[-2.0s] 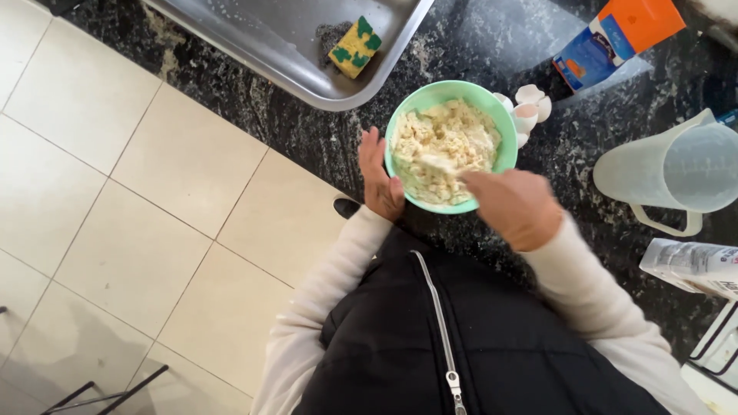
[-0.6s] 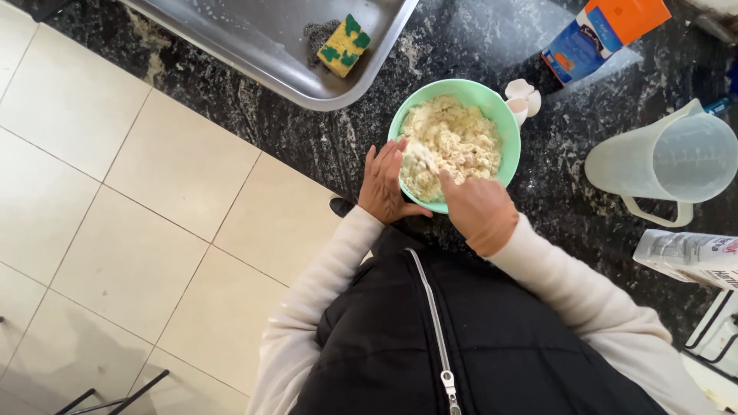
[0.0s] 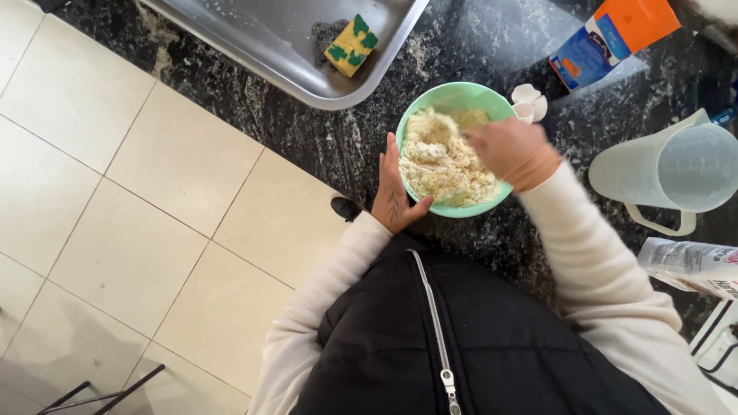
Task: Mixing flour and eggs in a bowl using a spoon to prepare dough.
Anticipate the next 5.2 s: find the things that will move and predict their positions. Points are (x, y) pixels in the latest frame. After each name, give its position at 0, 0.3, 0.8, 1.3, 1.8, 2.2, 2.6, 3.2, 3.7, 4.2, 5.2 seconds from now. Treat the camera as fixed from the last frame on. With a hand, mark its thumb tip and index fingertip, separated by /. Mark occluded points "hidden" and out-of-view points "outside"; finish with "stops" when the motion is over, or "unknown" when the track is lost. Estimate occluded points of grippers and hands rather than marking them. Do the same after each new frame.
mint green mixing bowl: (460, 150) (460, 149) (464, 156) (469, 157) (469, 163) (469, 157) (469, 155) (469, 150) stops
metal spoon with black handle: (459, 131) (455, 173) (450, 129) (495, 145) (447, 125) (483, 111) (488, 113) (502, 118) (475, 125) (498, 167) (506, 139)
left hand: (432, 200)/(393, 145) (430, 198)/(393, 145) (432, 218)/(409, 172) (433, 218)/(407, 174) (427, 218)/(406, 173) (428, 214)/(405, 173) (430, 211)/(407, 173) stops
right hand: (470, 138)/(475, 139) (480, 181)/(465, 167) (477, 126)/(463, 124) (521, 156)/(518, 149) (474, 117)/(445, 117) (519, 109)/(492, 102) (528, 112)/(496, 101) (525, 128)/(507, 118) (487, 125)/(485, 120) (525, 169)/(518, 167) (526, 149)/(530, 142)

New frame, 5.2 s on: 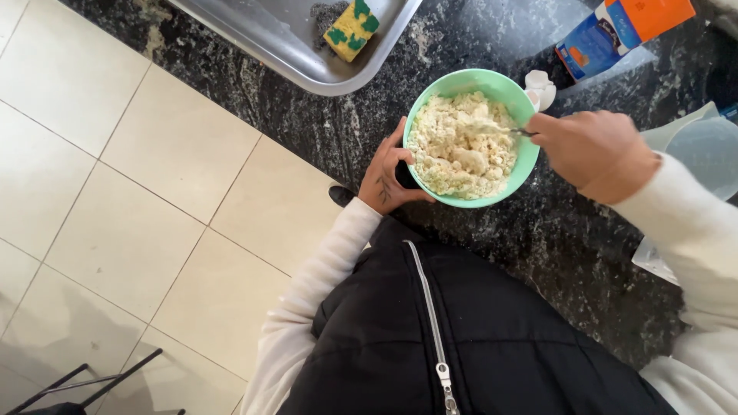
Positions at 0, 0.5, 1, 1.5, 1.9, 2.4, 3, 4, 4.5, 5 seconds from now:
mint green mixing bowl: (472, 138) (471, 132) (467, 117) (468, 118) (467, 124) (468, 123) (455, 118) (454, 123) (452, 110) (445, 106)
metal spoon with black handle: (512, 130) (486, 142) (501, 122) (518, 98) (503, 144) (474, 149) (460, 143) (479, 118) (455, 151) (459, 132)
left hand: (433, 200)/(411, 161) (438, 195)/(410, 160) (443, 186)/(408, 154) (445, 187)/(411, 159) (448, 191)/(412, 168) (432, 188)/(405, 144) (426, 183)/(401, 158) (419, 184)/(396, 152) (431, 175)/(400, 148) (429, 176)/(409, 156)
right hand: (533, 141)/(537, 135) (495, 152)/(493, 136) (535, 136)/(523, 125) (542, 116)/(531, 95) (513, 150)/(517, 147) (483, 173)/(488, 150) (486, 159)/(477, 143) (495, 114)/(489, 110) (481, 169)/(462, 154) (493, 148)/(473, 135)

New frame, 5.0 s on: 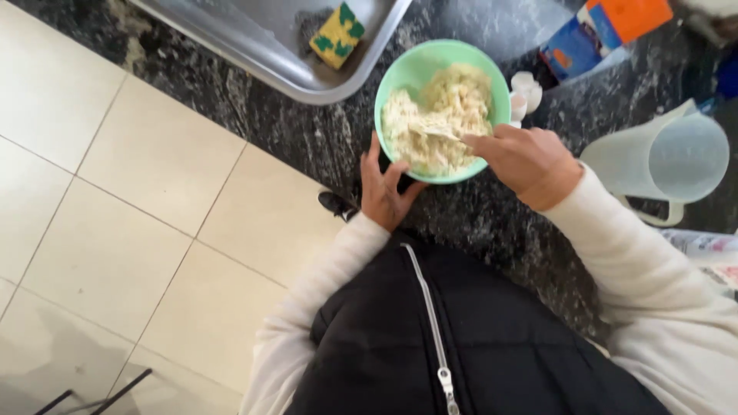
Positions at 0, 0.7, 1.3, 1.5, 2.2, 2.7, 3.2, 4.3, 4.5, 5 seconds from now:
metal spoon with black handle: (458, 137) (437, 130) (451, 137) (440, 137) (449, 136) (445, 125) (455, 94) (457, 140) (443, 141) (468, 126)
left hand: (428, 181)/(408, 161) (419, 189)/(393, 169) (429, 191)/(399, 174) (425, 190)/(402, 171) (417, 193)/(381, 149) (417, 193)/(380, 156) (417, 193)/(383, 158) (417, 184)/(382, 158) (417, 185)/(380, 159) (414, 177)/(383, 157)
right hand: (492, 152)/(471, 140) (453, 143)/(452, 133) (463, 159)/(462, 151) (455, 156)/(451, 144) (467, 155)/(459, 144) (461, 141)/(464, 132) (472, 101)/(479, 99) (483, 171)/(476, 144) (467, 179)/(450, 138) (490, 137)/(480, 126)

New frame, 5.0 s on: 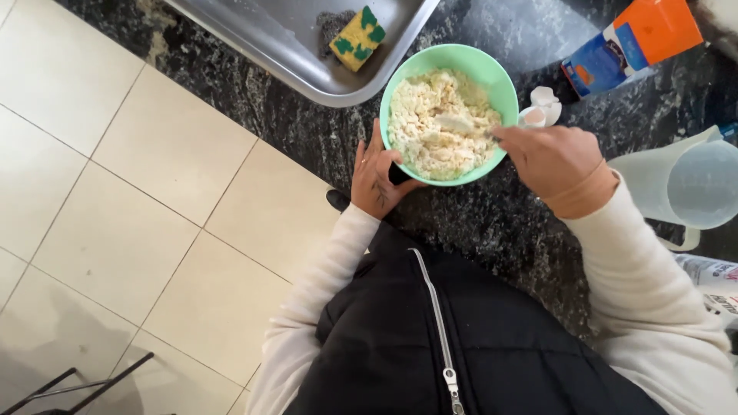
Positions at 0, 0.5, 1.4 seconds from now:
metal spoon with black handle: (482, 130) (478, 115) (473, 112)
left hand: (425, 180)/(395, 159) (426, 184)/(399, 162) (468, 215)/(467, 186)
right hand: (504, 142)/(494, 131) (497, 118)/(495, 113) (648, 212)/(696, 220)

